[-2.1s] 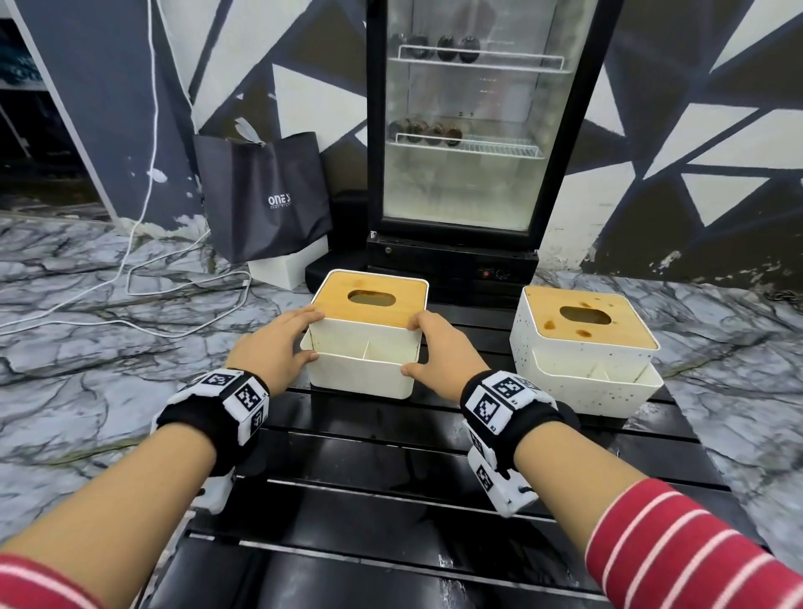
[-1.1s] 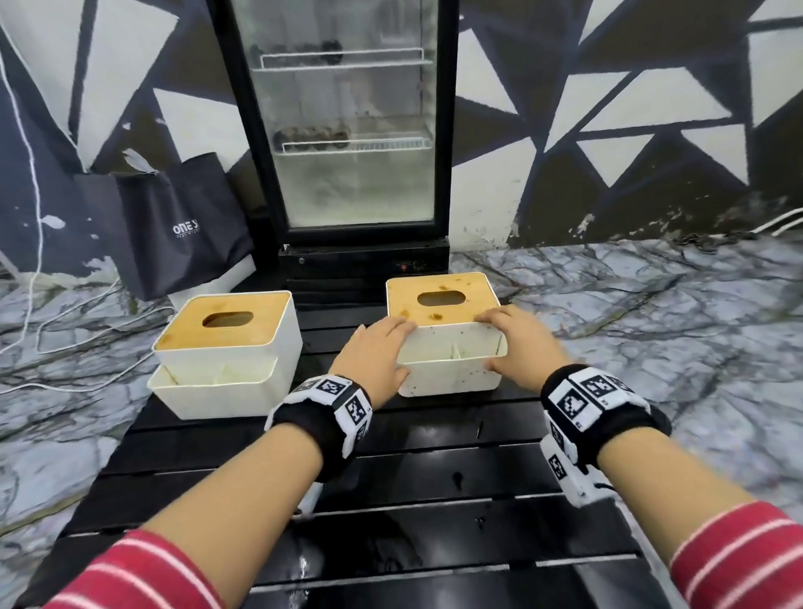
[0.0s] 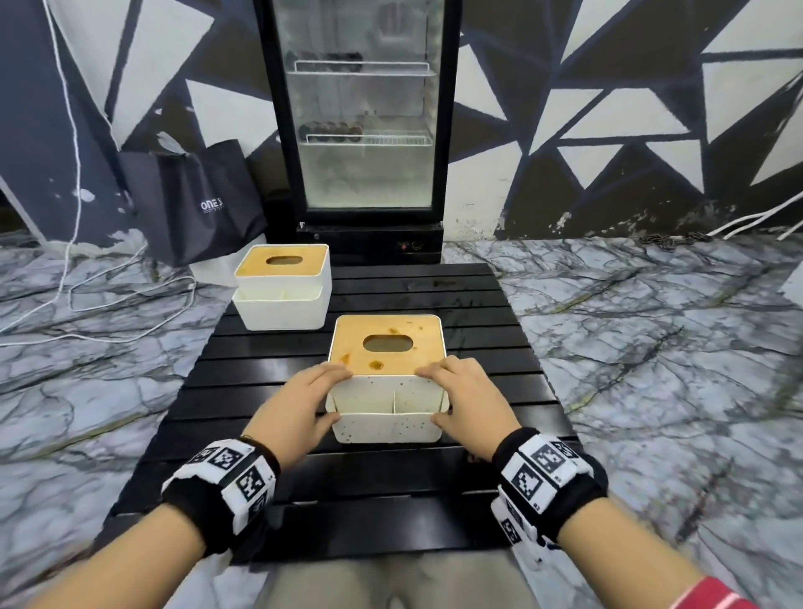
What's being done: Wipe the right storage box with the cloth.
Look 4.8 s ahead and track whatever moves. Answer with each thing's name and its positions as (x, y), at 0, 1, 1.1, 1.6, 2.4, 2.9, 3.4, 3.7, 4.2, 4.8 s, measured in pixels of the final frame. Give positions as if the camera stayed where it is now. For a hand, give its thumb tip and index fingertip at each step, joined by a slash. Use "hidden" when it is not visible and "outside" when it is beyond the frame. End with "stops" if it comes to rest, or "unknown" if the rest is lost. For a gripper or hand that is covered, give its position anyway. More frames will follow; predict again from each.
stained white storage box with wooden lid: (388, 378) (382, 427) (381, 428) (377, 421) (371, 365) (359, 364) (353, 363) (358, 360) stops
dark brown cloth: (491, 455) (491, 455) (491, 455) (476, 460) (462, 395) (429, 382) (428, 374) (416, 368) (413, 357) (405, 361)
left hand: (340, 413)/(353, 369) (386, 457)/(375, 406) (409, 451)/(394, 395) (456, 422)/(436, 378) (406, 377)/(356, 303) (393, 370)/(347, 295) (389, 370)/(342, 295) (391, 373)/(351, 295) (401, 377)/(366, 297) (399, 378)/(366, 297)
right hand: (433, 410)/(413, 368) (484, 439)/(479, 401) (484, 450)/(477, 412) (476, 469)/(455, 448) (448, 399)/(451, 375) (422, 382)/(415, 355) (420, 375)/(412, 349) (411, 368)/(400, 344) (409, 358)/(396, 331) (399, 363)/(385, 334)

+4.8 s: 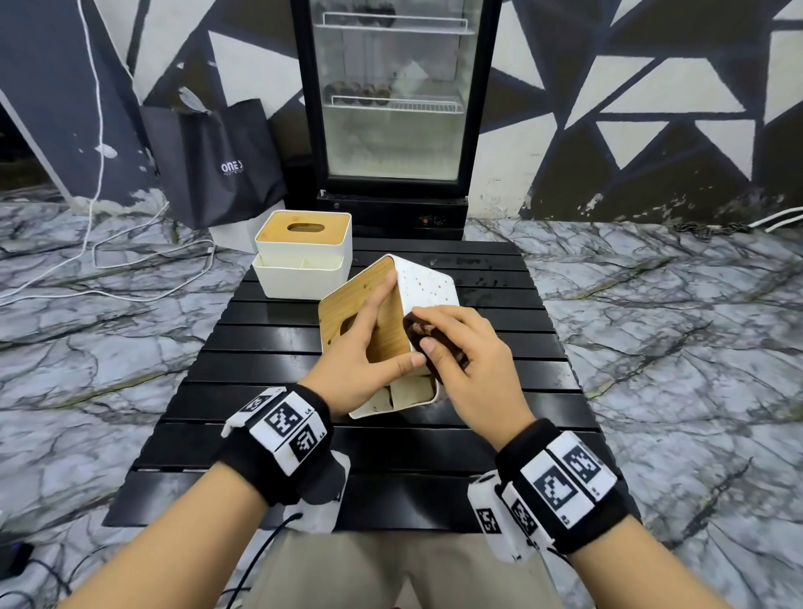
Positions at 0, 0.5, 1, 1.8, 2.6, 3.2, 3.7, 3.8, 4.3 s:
dark brown cloth: (432, 339) (432, 340) (447, 359) (446, 317) (429, 291) (423, 309) (432, 296) (439, 296) (446, 350)
left hand: (425, 356)/(394, 270) (424, 355)/(394, 270) (416, 342)/(383, 261) (420, 352)/(391, 266) (429, 348)/(404, 264) (421, 344)/(395, 262) (422, 344)/(397, 264) (421, 342)/(393, 264) (413, 338)/(376, 259)
right hand: (427, 341)/(413, 310) (430, 342)/(418, 311) (447, 367)/(437, 328) (447, 322)/(437, 286) (429, 295)/(415, 258) (423, 315)/(406, 278) (433, 301)/(417, 265) (440, 300)/(427, 264) (445, 355)/(433, 319)

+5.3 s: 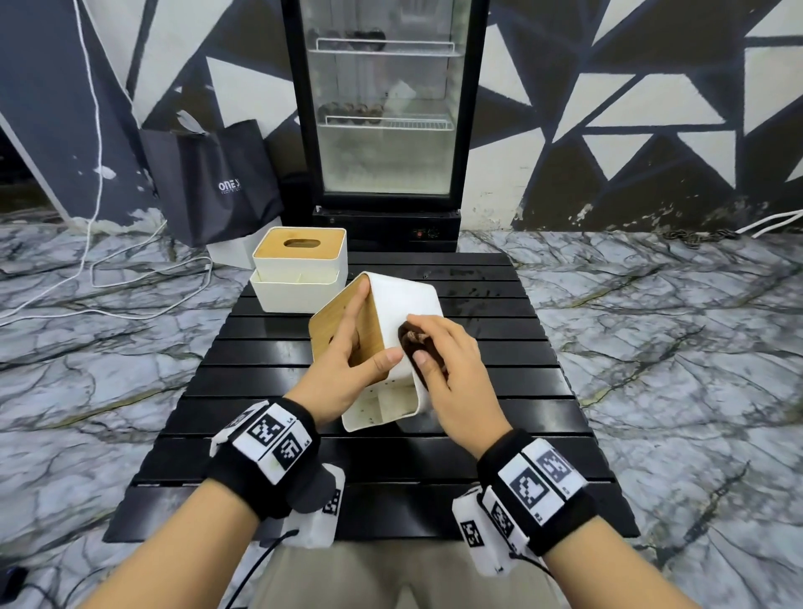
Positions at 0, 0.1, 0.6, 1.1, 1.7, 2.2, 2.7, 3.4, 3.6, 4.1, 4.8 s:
stained white storage box with wooden lid: (376, 349) (375, 350) (383, 352) (385, 353) (394, 361) (384, 366) (383, 356) (394, 358) stops
dark brown cloth: (420, 348) (426, 349) (425, 334) (414, 326) (437, 308) (459, 342) (456, 359) (442, 382) (441, 368) (421, 381) (425, 395)
left hand: (406, 347)/(364, 274) (401, 350)/(359, 278) (407, 363)/(378, 280) (414, 363)/(383, 279) (406, 385)/(383, 289) (392, 415)/(386, 319) (406, 377)/(371, 306) (414, 384)/(391, 318) (426, 384)/(401, 318) (412, 393)/(390, 322) (404, 405)/(387, 310)
right hand: (420, 355)/(407, 320) (426, 356)/(414, 320) (424, 338)/(412, 303) (414, 336)/(401, 299) (439, 308)/(421, 279) (453, 337)/(440, 307) (451, 359)/(438, 329) (440, 382)/(422, 349) (436, 368)/(422, 336) (420, 387)/(402, 352) (425, 402)/(404, 367)

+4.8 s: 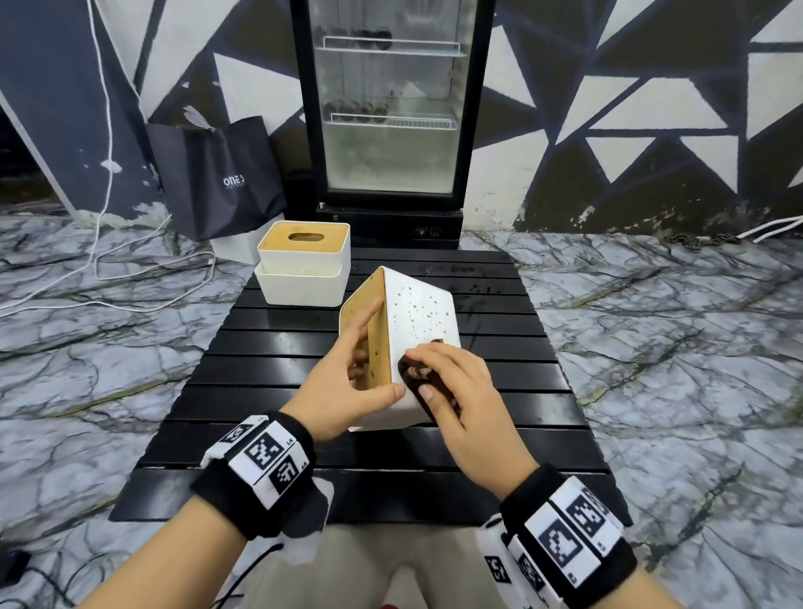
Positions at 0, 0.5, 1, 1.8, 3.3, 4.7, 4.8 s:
dark brown cloth: (425, 380) (437, 346) (440, 341) (441, 304) (419, 342) (443, 312) (443, 323)
left hand: (405, 390)/(389, 298) (407, 397)/(391, 296) (407, 403)/(392, 302) (411, 406)/(399, 304) (414, 389)/(396, 293) stops
right hand: (425, 387)/(405, 354) (435, 351)/(421, 321) (438, 344)/(424, 314) (441, 309)/(429, 276) (413, 350)/(399, 315) (441, 310)/(430, 283) (443, 320)/(431, 292)

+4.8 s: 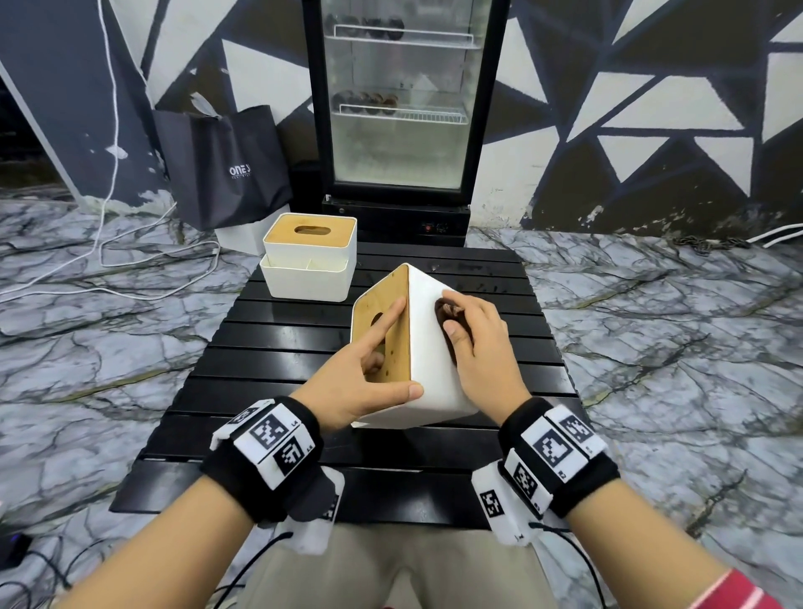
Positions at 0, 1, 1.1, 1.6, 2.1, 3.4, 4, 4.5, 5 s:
stained white storage box with wooden lid: (412, 349) (400, 347) (398, 349) (402, 349) (409, 352) (418, 377) (401, 356) stops
dark brown cloth: (452, 324) (424, 373) (439, 370) (431, 345) (421, 311) (471, 348) (466, 366) (449, 375) (447, 369)
left hand: (422, 390)/(405, 293) (408, 391)/(386, 292) (404, 393)/(382, 295) (402, 401)/(385, 301) (412, 407)/(402, 304) (414, 402)/(410, 319) (421, 370)/(384, 295) (433, 375)/(400, 300) (421, 375)/(398, 301)
right hand: (451, 320)/(440, 292) (424, 384)/(410, 343) (439, 378)/(427, 339) (429, 353)/(420, 314) (418, 319)/(409, 283) (466, 347)/(457, 307) (460, 364)/(452, 333) (448, 374)/(434, 341) (446, 369)/(431, 338)

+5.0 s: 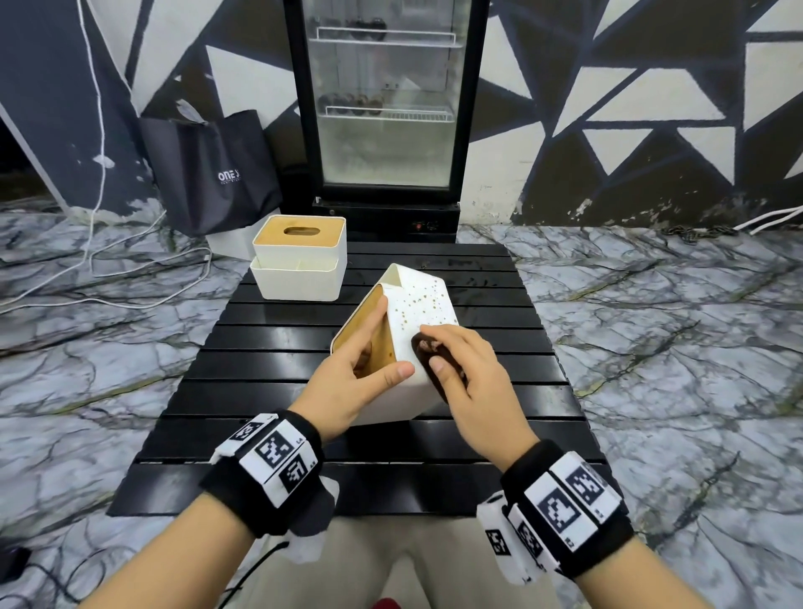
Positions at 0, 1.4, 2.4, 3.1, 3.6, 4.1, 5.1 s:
stained white storage box with wooden lid: (395, 345) (398, 346) (399, 343) (408, 343) stops
dark brown cloth: (435, 359) (422, 310) (432, 359) (442, 350) (452, 312) (447, 306) (425, 330)
left hand: (410, 365)/(385, 295) (421, 371)/(398, 295) (412, 362)/(392, 289) (400, 364)/(398, 296) (409, 375)/(404, 302) (409, 376)/(407, 301) (419, 369)/(408, 295)
right hand: (434, 359)/(419, 329) (422, 309)/(409, 282) (430, 363)/(416, 331) (444, 351)/(426, 322) (455, 316)/(442, 286) (448, 311)/(435, 279) (426, 336)/(410, 303)

